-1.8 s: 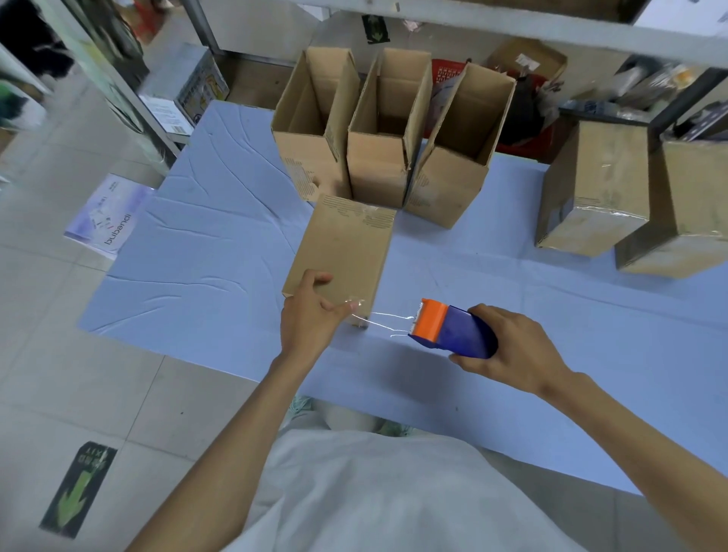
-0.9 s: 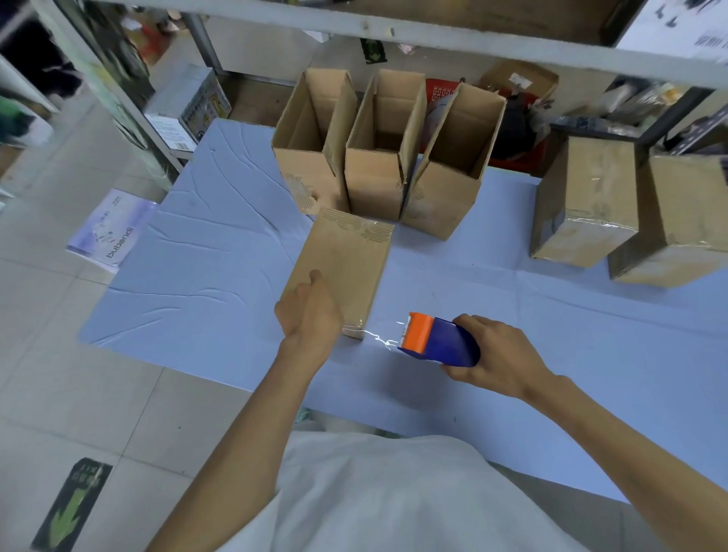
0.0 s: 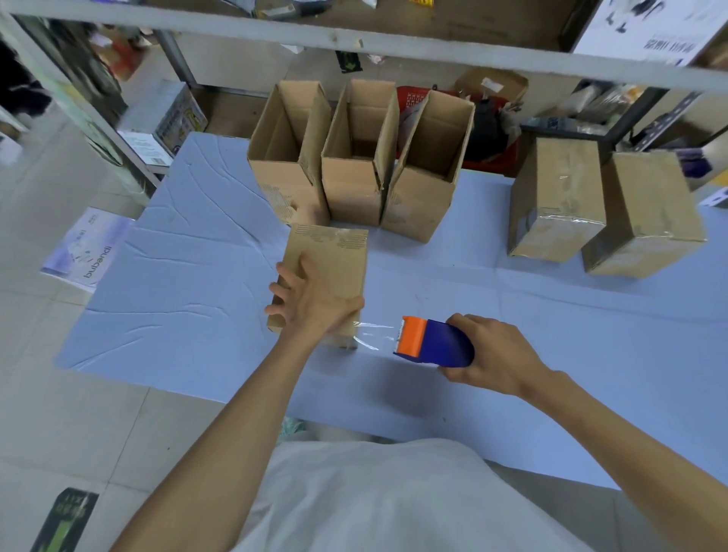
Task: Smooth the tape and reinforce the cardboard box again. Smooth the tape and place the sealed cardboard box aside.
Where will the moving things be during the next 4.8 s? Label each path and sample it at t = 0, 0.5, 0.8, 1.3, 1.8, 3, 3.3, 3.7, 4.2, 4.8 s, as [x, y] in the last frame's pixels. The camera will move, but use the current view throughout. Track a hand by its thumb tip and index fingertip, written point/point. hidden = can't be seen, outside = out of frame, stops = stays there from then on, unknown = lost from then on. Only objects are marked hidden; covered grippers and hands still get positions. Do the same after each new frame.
orange and blue tape dispenser: [436, 343] [375, 297] [295, 285] [195, 257] [135, 219] [241, 246] [263, 254] [337, 236] [340, 255] [265, 233]
small taped cardboard box: [323, 281] [360, 269] [345, 269] [317, 266] [310, 253] [315, 259] [316, 258] [314, 256] stops
left hand: [364, 301]/[300, 259] [339, 270]/[328, 254] [323, 272]/[314, 254] [310, 304]/[288, 251] [303, 278]/[283, 234] [300, 289]/[283, 240] stops
right hand: [440, 369]/[445, 334] [428, 351]/[427, 312] [397, 346]/[399, 310] [368, 334]/[370, 305] [337, 323]/[347, 278] [371, 325]/[370, 273] [371, 321]/[369, 292] [411, 325]/[395, 266] [404, 327]/[401, 297] [328, 328]/[339, 308]

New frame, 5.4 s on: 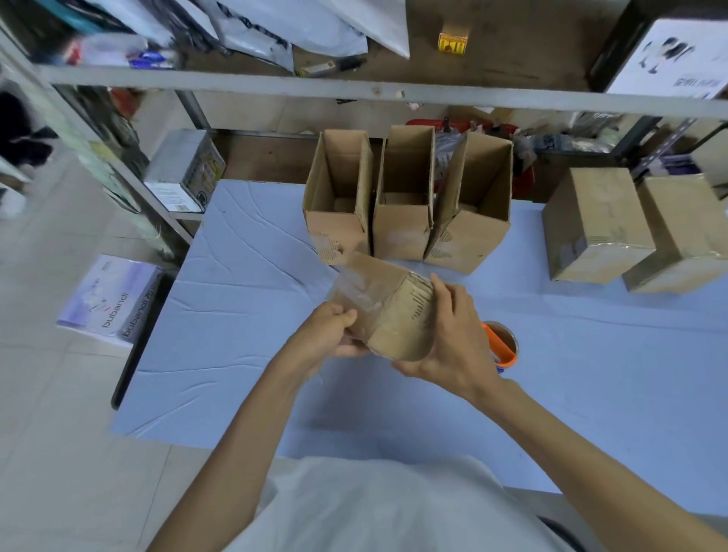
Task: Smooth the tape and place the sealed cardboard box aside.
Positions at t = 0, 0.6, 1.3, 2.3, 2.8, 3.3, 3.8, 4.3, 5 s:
small taped cardboard box: [384, 307] [403, 312] [401, 323] [405, 335] [411, 334] stops
left hand: [353, 310]/[362, 322] [359, 290]/[367, 263] [372, 312]/[366, 293] [380, 318]/[357, 263] [383, 319]/[378, 284] [393, 289]/[388, 300] [393, 302]/[387, 315] [408, 296]/[394, 290] [397, 286]/[389, 282]
right hand: [390, 365]/[431, 276] [435, 317]/[441, 270] [436, 311]/[449, 283] [445, 321]/[452, 294] [442, 314]/[454, 290] [444, 314]/[454, 296] [444, 300]/[455, 311] [417, 296]/[452, 286] [425, 297]/[438, 298]

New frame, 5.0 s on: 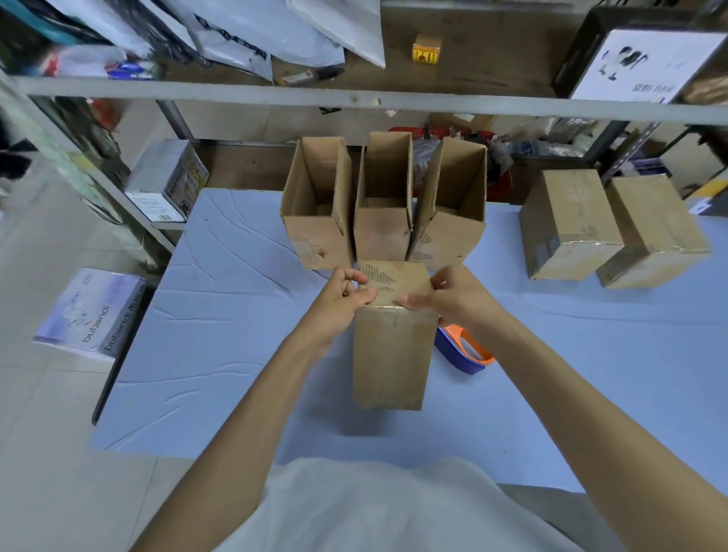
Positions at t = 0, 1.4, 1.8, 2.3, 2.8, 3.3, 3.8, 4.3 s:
small taped cardboard box: [394, 336] [394, 325] [444, 301] [511, 272] [578, 253] [558, 233] [542, 208] [521, 212]
left hand: [375, 285]/[368, 282] [384, 322]/[362, 272] [430, 295]/[422, 237] [506, 270]/[485, 226] [603, 248]/[559, 211] [576, 230]/[539, 200] [552, 218]/[529, 181] [542, 226]/[521, 187]
right hand: [402, 295]/[415, 295] [424, 327]/[426, 296] [470, 303]/[491, 271] [553, 260]/[567, 242] [625, 237]/[633, 212] [600, 219]/[614, 196] [578, 206]/[591, 167] [547, 218]/[563, 191]

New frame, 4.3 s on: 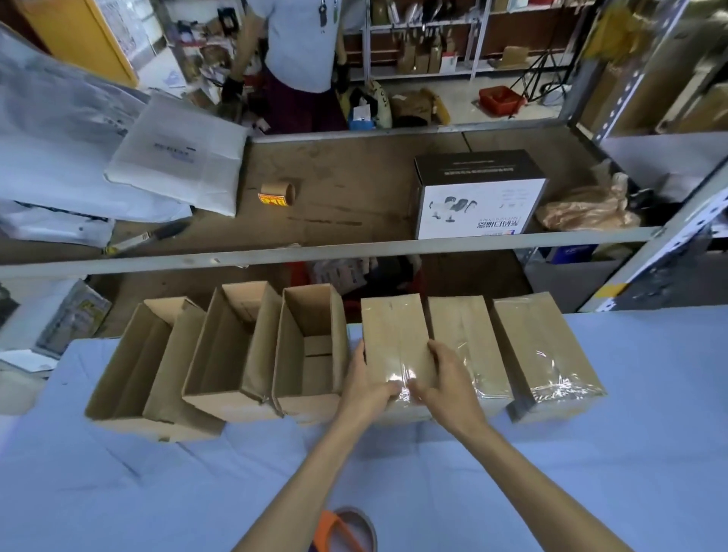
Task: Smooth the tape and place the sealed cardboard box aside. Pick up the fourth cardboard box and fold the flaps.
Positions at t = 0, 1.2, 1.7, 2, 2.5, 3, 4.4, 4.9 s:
small cardboard box with flaps: [311, 352] [294, 406] [188, 500] [100, 538] outside outside outside outside
left hand: [402, 390]/[377, 342] [312, 443]/[305, 468] outside outside outside/[36, 549] outside [117, 524]/[106, 487] [117, 534]/[109, 493]
right hand: [409, 379]/[428, 338] [418, 445]/[416, 410] [264, 466]/[270, 454] [186, 531]/[197, 506] outside/[187, 538] outside [209, 518]/[236, 468] [232, 506]/[252, 468]

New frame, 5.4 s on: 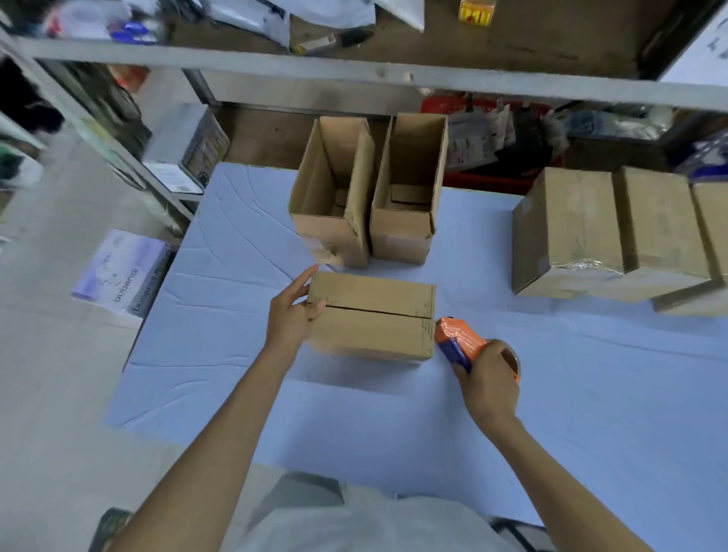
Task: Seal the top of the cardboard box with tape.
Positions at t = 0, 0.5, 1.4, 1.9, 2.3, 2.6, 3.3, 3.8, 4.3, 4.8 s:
orange and blue tape dispenser: [474, 349] [484, 293] [400, 303] [389, 306] [379, 313] [376, 314] [389, 323] stops
small cardboard box with flaps: [371, 316] [387, 325] [387, 352] stops
left hand: [322, 305]/[318, 266] [347, 305]/[344, 267] [367, 287]/[372, 290] [361, 290]/[366, 295] [341, 293]/[345, 299] [307, 300]/[314, 303] [331, 305]/[333, 311] [337, 311]/[336, 311] [341, 312]/[340, 313] [344, 312]/[330, 291]
right hand: [461, 363]/[486, 353] [488, 294]/[495, 299] [401, 334]/[413, 287] [383, 339]/[407, 289] [384, 343]/[397, 299] [376, 345]/[392, 299] [394, 347]/[403, 306] [383, 347]/[403, 303] stops

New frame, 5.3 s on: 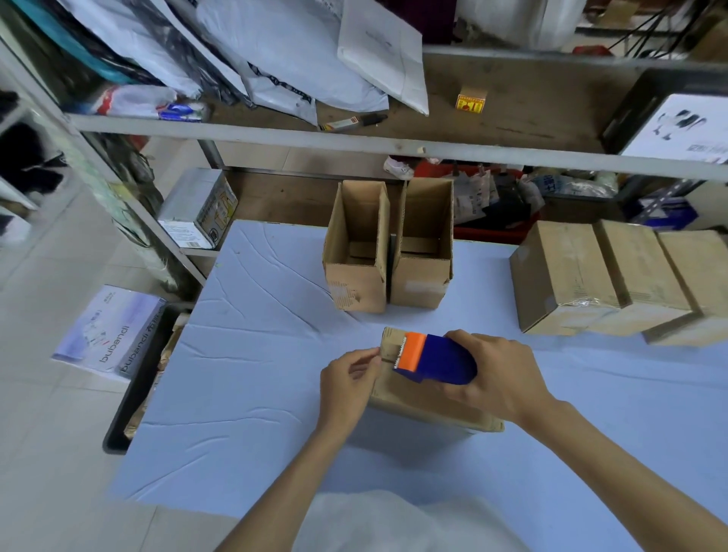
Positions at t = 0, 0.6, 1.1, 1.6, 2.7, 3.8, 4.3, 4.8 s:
orange and blue tape dispenser: [436, 357] [440, 363] [491, 371] [439, 366] [495, 372] [466, 371] [483, 368] [486, 374]
small cardboard box with flaps: [433, 389] [435, 387] [438, 379] [392, 376] [372, 373] stops
left hand: [376, 358]/[381, 350] [386, 347]/[382, 352] [392, 345]/[385, 350] [353, 350]/[336, 354] [364, 362]/[372, 350] stops
right hand: [434, 381]/[442, 342] [436, 377]/[420, 323] [487, 381]/[471, 328] [432, 375]/[417, 324] [497, 386]/[477, 335] [475, 369]/[449, 342] [470, 374]/[466, 335] [483, 400]/[481, 346]

